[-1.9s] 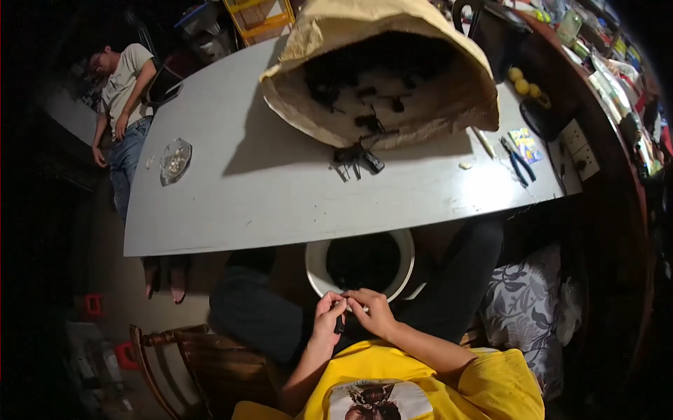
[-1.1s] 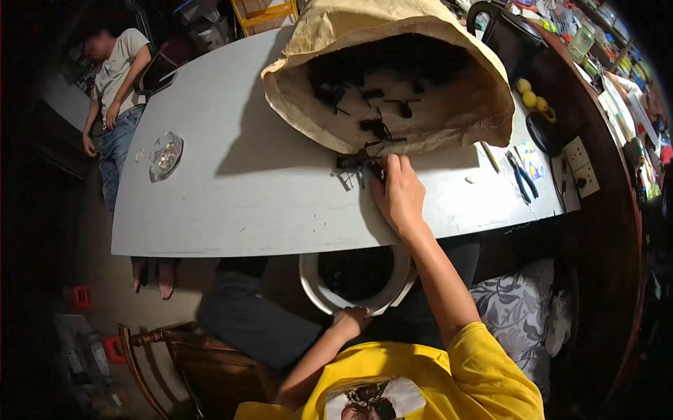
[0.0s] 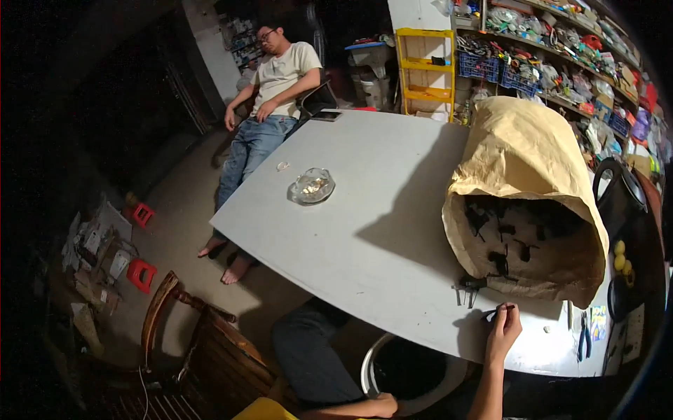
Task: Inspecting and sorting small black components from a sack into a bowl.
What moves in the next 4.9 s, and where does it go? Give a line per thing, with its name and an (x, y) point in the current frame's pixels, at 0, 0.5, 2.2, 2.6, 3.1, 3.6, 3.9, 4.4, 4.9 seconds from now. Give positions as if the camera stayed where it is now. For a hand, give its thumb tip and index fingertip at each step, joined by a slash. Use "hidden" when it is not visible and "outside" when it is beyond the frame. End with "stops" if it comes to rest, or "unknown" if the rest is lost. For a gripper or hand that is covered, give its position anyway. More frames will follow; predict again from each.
small black component: (492, 314) (491, 316) (420, 370) (419, 375) (416, 382) (416, 379) (402, 368) (390, 380) hidden
small black component: (476, 283) (476, 283) (476, 283) (476, 283) (476, 283) (476, 283) (476, 283) (477, 311) (424, 372)
left hand: (383, 415)/(380, 411) (389, 416)/(385, 410) (420, 375)/(423, 372) (418, 392)/(423, 369) (414, 393)/(408, 380) (420, 379)/(419, 373) (402, 363)/(403, 365) (402, 363)/(397, 370) (418, 378)/(425, 366)
right hand: (502, 304)/(497, 309) (505, 306)/(497, 314) (430, 367)/(427, 375) (421, 379)/(425, 381) (429, 377)/(424, 370) (422, 384)/(427, 369) (449, 333)/(454, 314) (476, 319)/(484, 309) (451, 368)/(439, 363)

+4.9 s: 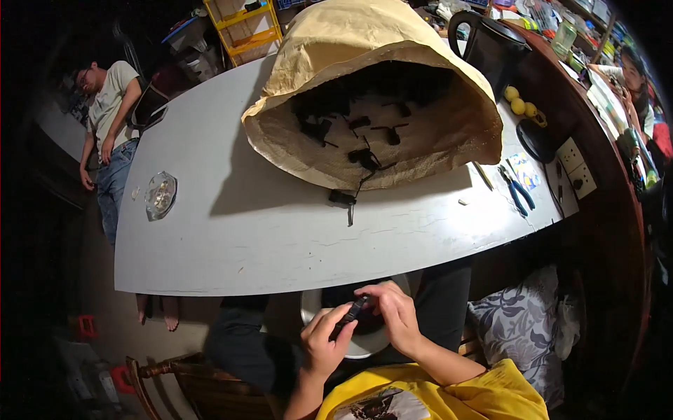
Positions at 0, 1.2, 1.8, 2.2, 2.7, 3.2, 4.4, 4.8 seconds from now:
small black component: (353, 312) (344, 333) (366, 327) (344, 341) (350, 335) hidden hidden hidden
small black component: (342, 197) (342, 197) (342, 197) (342, 197) (342, 197) (342, 197) (356, 341) (344, 338)
left hand: (353, 320)/(348, 305) (348, 330)/(347, 326) (346, 332)/(331, 321) (350, 341)/(338, 334) (345, 334)/(340, 324) (357, 327)/(349, 310) (363, 343)/(357, 333) (345, 338)/(346, 335)
right hand: (379, 293)/(364, 293) (351, 329)/(358, 330) (366, 313)/(358, 313) (357, 341)/(350, 334) (353, 340)/(346, 326) (350, 256)/(346, 235) (360, 315)/(360, 316) (351, 324)/(355, 323)

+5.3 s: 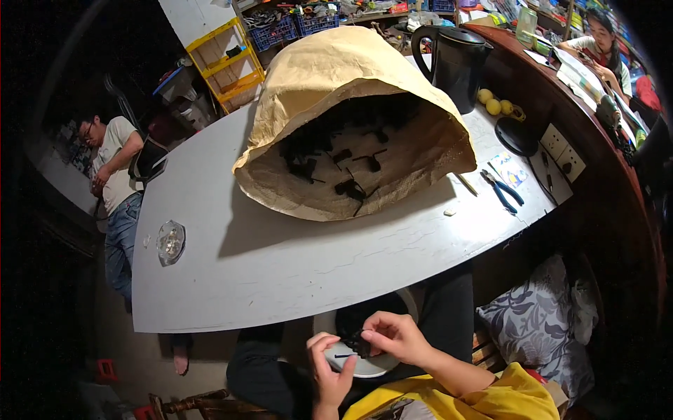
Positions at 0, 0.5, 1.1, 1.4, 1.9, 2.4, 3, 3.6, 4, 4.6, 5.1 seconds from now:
small black component: (359, 344) (359, 363) (351, 351) (332, 347) (329, 355) (335, 361) hidden hidden hidden hidden hidden
small black component: hidden hidden hidden hidden hidden (364, 263) (369, 263) (363, 326) (364, 347) (367, 346) (347, 356)
left hand: (355, 354)/(339, 342) (350, 371)/(349, 362) (348, 359)/(341, 355) (329, 350)/(325, 347) (326, 356)/(325, 352) (331, 356)/(334, 357) (348, 350)/(346, 347) (362, 332)/(362, 321) (369, 340)/(371, 340) (349, 350)/(330, 338) (357, 353)/(350, 349)
right hand: (365, 337)/(366, 335) (366, 359)/(366, 356) (359, 367)/(359, 359) (340, 293)/(336, 280) (347, 194)/(340, 174) (366, 245)/(356, 224) (382, 272)/(375, 259) (381, 313)/(369, 301) (370, 335)/(363, 325) (366, 337)/(366, 335) (362, 355)/(354, 349)

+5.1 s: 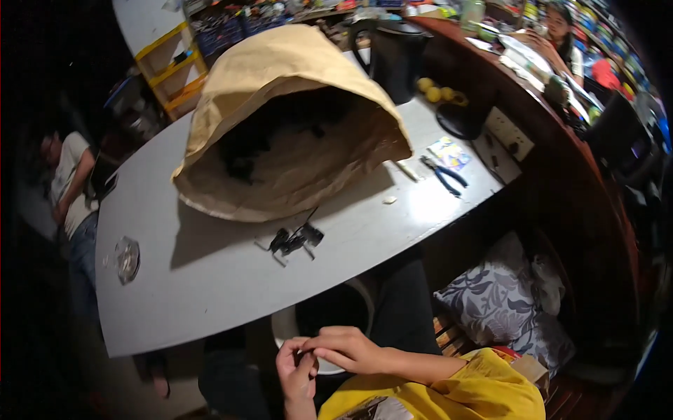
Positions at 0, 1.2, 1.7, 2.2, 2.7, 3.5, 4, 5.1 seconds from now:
small black component: (303, 355) (296, 343) hidden hidden hidden hidden hidden hidden
small black component: (293, 244) (322, 297) (323, 315) (324, 331) (324, 343) (314, 348) (309, 353) (312, 355)
left hand: (313, 351)/(306, 348) (304, 345)/(294, 334) (318, 356)/(310, 350) (306, 348)/(308, 344) (330, 356)/(317, 336) (307, 347)/(308, 342) (295, 347)/(303, 350) (307, 337)/(309, 335)
right hand: (317, 352)/(307, 347) (324, 289)/(319, 289) (319, 351)/(318, 349) (315, 351)/(317, 347) (322, 323)/(318, 334) (318, 346)/(321, 340) (325, 342)/(326, 335) (403, 268)/(402, 255)

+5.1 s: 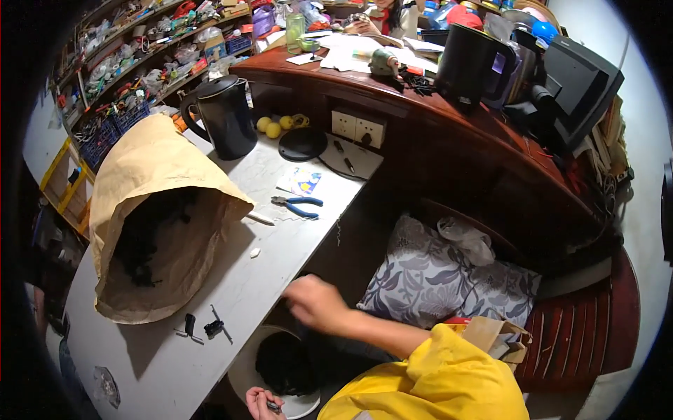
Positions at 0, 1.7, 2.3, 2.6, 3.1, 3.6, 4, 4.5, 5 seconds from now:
small black component: (214, 328) (259, 407) (260, 417) outside (271, 417) (274, 401) (275, 387) (262, 392) (249, 392)
left hand: (260, 393)/(261, 390) (259, 411)/(243, 394) (269, 409)/(256, 400) (268, 411)/(261, 407) (285, 408)/(277, 406) (284, 395)/(276, 390) (290, 391)/(263, 378) (276, 384)/(262, 380) (259, 389)/(249, 381)
right hand: (296, 305)/(287, 295) (250, 390)/(252, 393) (252, 409)/(255, 406) (265, 416)/(258, 409) (279, 408)/(276, 404) (269, 387)/(270, 387) (269, 371)/(270, 375) (266, 388)/(251, 377) (257, 381)/(259, 377)

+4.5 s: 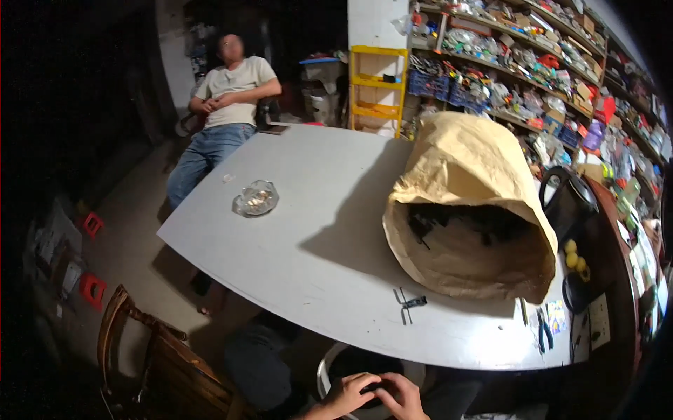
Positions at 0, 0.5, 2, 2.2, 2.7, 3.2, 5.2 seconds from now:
small black component: (414, 302) (414, 302) hidden hidden hidden (377, 388) hidden
left hand: (380, 389)/(379, 377) (379, 384)/(384, 373) (364, 373)/(367, 370) (362, 370)/(365, 374) (372, 387)/(376, 369) (365, 389)/(363, 382) outside
right hand: (382, 389)/(389, 373) (388, 380)/(390, 378) (375, 373)/(377, 366) (368, 378)/(375, 366) (370, 382)/(374, 379) (382, 381)/(374, 380) (429, 333)/(434, 315)

